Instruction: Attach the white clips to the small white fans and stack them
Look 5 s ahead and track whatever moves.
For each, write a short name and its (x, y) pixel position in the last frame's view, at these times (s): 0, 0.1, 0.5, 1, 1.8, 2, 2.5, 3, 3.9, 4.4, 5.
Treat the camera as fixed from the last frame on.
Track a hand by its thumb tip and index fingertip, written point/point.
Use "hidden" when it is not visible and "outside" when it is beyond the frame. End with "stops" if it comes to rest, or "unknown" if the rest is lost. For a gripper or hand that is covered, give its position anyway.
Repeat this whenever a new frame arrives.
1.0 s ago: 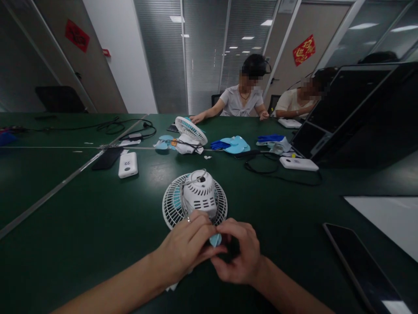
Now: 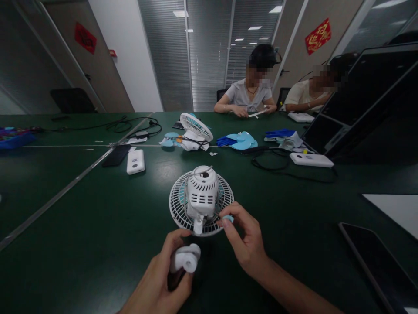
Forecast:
white plastic clip: (185, 259) (186, 259) (191, 257) (192, 248) (195, 236) stops
light blue knob screw: (227, 219) (227, 220) (227, 224) (219, 232) (218, 232) (212, 226) (207, 225) stops
left hand: (187, 268)/(188, 235) (191, 262)/(193, 246) (192, 243)/(191, 240) (194, 238)/(188, 227) (196, 239)/(191, 222) (198, 249)/(190, 220) (189, 251)/(191, 218) (191, 253)/(193, 218) (190, 255)/(194, 219) stops
right hand: (225, 220)/(220, 220) (225, 220)/(220, 219) (223, 225)/(220, 225) (217, 235)/(212, 235) (217, 231)/(212, 236) (212, 232)/(208, 226) (214, 234)/(205, 226) (204, 230)/(204, 221) (211, 233)/(207, 222) (211, 230)/(207, 222) (214, 233)/(207, 225)

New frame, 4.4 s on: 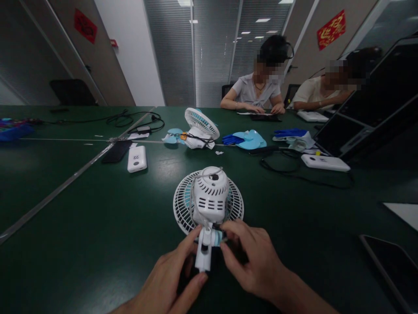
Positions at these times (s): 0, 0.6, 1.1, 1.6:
right hand: (224, 243)/(219, 233) (226, 247)/(218, 237) (224, 242)/(220, 237) (228, 243)/(221, 243)

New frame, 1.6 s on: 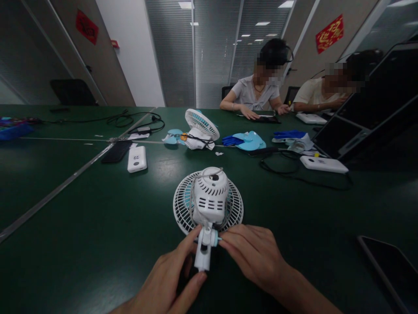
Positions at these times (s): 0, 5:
white plastic clip: (204, 249) (4, 183)
light blue knob screw: (217, 238) (18, 175)

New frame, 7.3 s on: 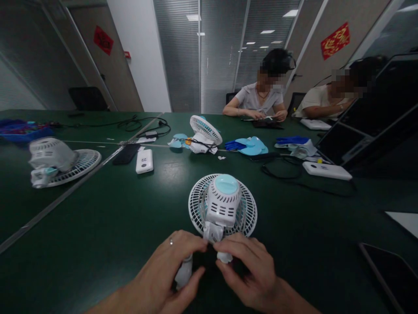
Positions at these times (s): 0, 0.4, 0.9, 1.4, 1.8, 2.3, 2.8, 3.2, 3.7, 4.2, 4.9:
white plastic clip: (184, 272) (193, 269) (207, 251) (209, 243) stops
white knob screw: (225, 256) (237, 240) (228, 241) (224, 240) (219, 234) stops
left hand: (194, 265)/(208, 246) (196, 280)/(200, 255) (217, 251)/(202, 247) (209, 249)/(208, 234) (205, 251)/(203, 238) (205, 247)/(204, 236) stops
right hand: (225, 259)/(217, 250) (236, 245)/(230, 236) (229, 247)/(222, 238) (226, 243)/(219, 236) (230, 243)/(219, 241) (222, 245)/(212, 234) (219, 234)/(222, 242) (226, 242)/(216, 231) (223, 244)/(220, 245) (220, 236)/(221, 243) (222, 244)/(219, 236)

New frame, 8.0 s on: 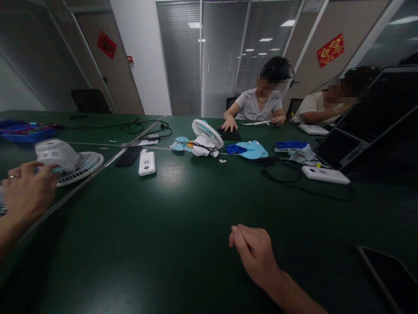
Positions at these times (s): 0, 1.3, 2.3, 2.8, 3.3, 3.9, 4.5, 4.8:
small white fan with open motor back: hidden (68, 162) (177, 213) (225, 209) stops
white plastic clip: (12, 218) (12, 218) (12, 218) (12, 218) (12, 218) (58, 198) (205, 251) (202, 257)
light blue knob screw: hidden hidden hidden (200, 252) outside (205, 289) (257, 253) (253, 240)
right hand: (235, 229)/(233, 250) (232, 228)/(231, 248) (229, 240)/(229, 258) (239, 229)/(237, 249) outside/(195, 308) (200, 299)/(195, 299) (250, 258)/(244, 247) (248, 249)/(244, 239)

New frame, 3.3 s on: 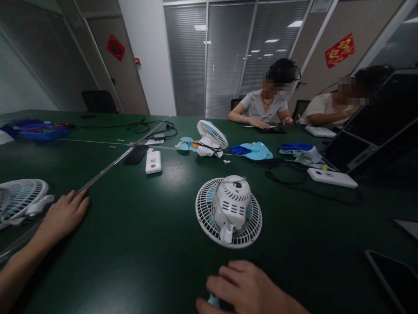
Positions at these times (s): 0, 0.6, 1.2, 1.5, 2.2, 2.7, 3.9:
white plastic clip: (39, 207) (76, 191) (211, 243) (208, 249) (228, 253) (228, 245) (227, 242)
light blue knob screw: (214, 301) (210, 277) (260, 253) (257, 243) (250, 235) (255, 240) (237, 236)
left hand: (86, 196)/(85, 192) (81, 192)/(84, 185) (214, 263)/(209, 232) (211, 257)/(217, 253) (226, 271)/(229, 271) (224, 263)/(227, 254) (227, 268)/(230, 247)
right hand: (209, 309)/(200, 298) (205, 290)/(200, 290) (253, 253)/(248, 242) (251, 245)/(247, 235) (246, 237)/(243, 232) (249, 240)/(248, 239) (236, 242)/(235, 232)

